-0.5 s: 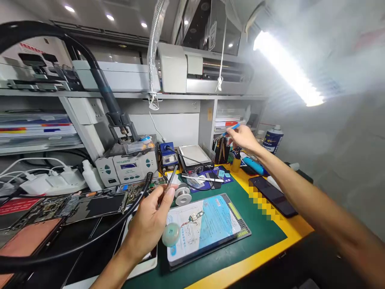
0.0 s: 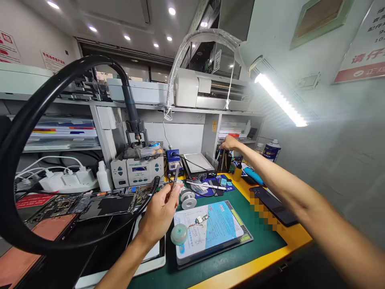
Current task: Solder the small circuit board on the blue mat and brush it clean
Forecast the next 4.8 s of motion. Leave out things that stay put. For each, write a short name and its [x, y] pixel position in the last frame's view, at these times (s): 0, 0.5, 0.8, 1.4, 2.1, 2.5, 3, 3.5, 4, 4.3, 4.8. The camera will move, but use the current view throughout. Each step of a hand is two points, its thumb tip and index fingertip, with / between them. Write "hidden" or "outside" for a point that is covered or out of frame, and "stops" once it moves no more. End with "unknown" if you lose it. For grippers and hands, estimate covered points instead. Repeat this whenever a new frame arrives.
perforated metal tweezers: [176, 177] [175, 176] [176, 183] [200, 175] [222, 182] [234, 189] [235, 200] [235, 200] [237, 208] [236, 210] [236, 212]
round pale green desoldering wick spool: [179, 234] [179, 234] [179, 234] [179, 234] [181, 233] [188, 210] [195, 217] [198, 225] [190, 230] [185, 226] [188, 223]
left hand: [180, 187]/[182, 190] [181, 186]/[181, 197] [180, 184]/[190, 192] [190, 197]/[191, 186] [186, 235]/[180, 234] [191, 214]/[187, 216] [197, 221]/[194, 223] [203, 221]/[200, 217] [202, 208]/[199, 222] [202, 212]/[199, 226] [207, 210]/[206, 222]
right hand: [217, 144]/[219, 143] [225, 138]/[227, 136] [211, 177]/[216, 189] [190, 192]/[198, 198] [214, 189]/[217, 196] [217, 191]/[214, 192] [212, 202]/[213, 208] [212, 205]/[217, 217] [211, 203]/[209, 216] [210, 209]/[211, 215] [209, 208]/[211, 218]

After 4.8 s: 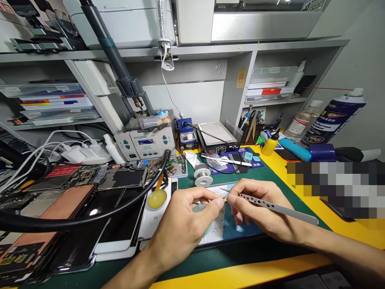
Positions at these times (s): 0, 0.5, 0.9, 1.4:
perforated metal tweezers: [274, 207] [275, 210] [274, 213] [281, 188]
round pale green desoldering wick spool: [200, 211] [196, 208] [196, 209] [184, 193]
left hand: [227, 200]/[225, 212] [221, 200]/[220, 213] [222, 199]/[220, 215] [198, 186]/[196, 194]
right hand: [229, 196]/[232, 205] [230, 203]/[227, 204] [231, 200]/[230, 209] [241, 176]/[240, 178]

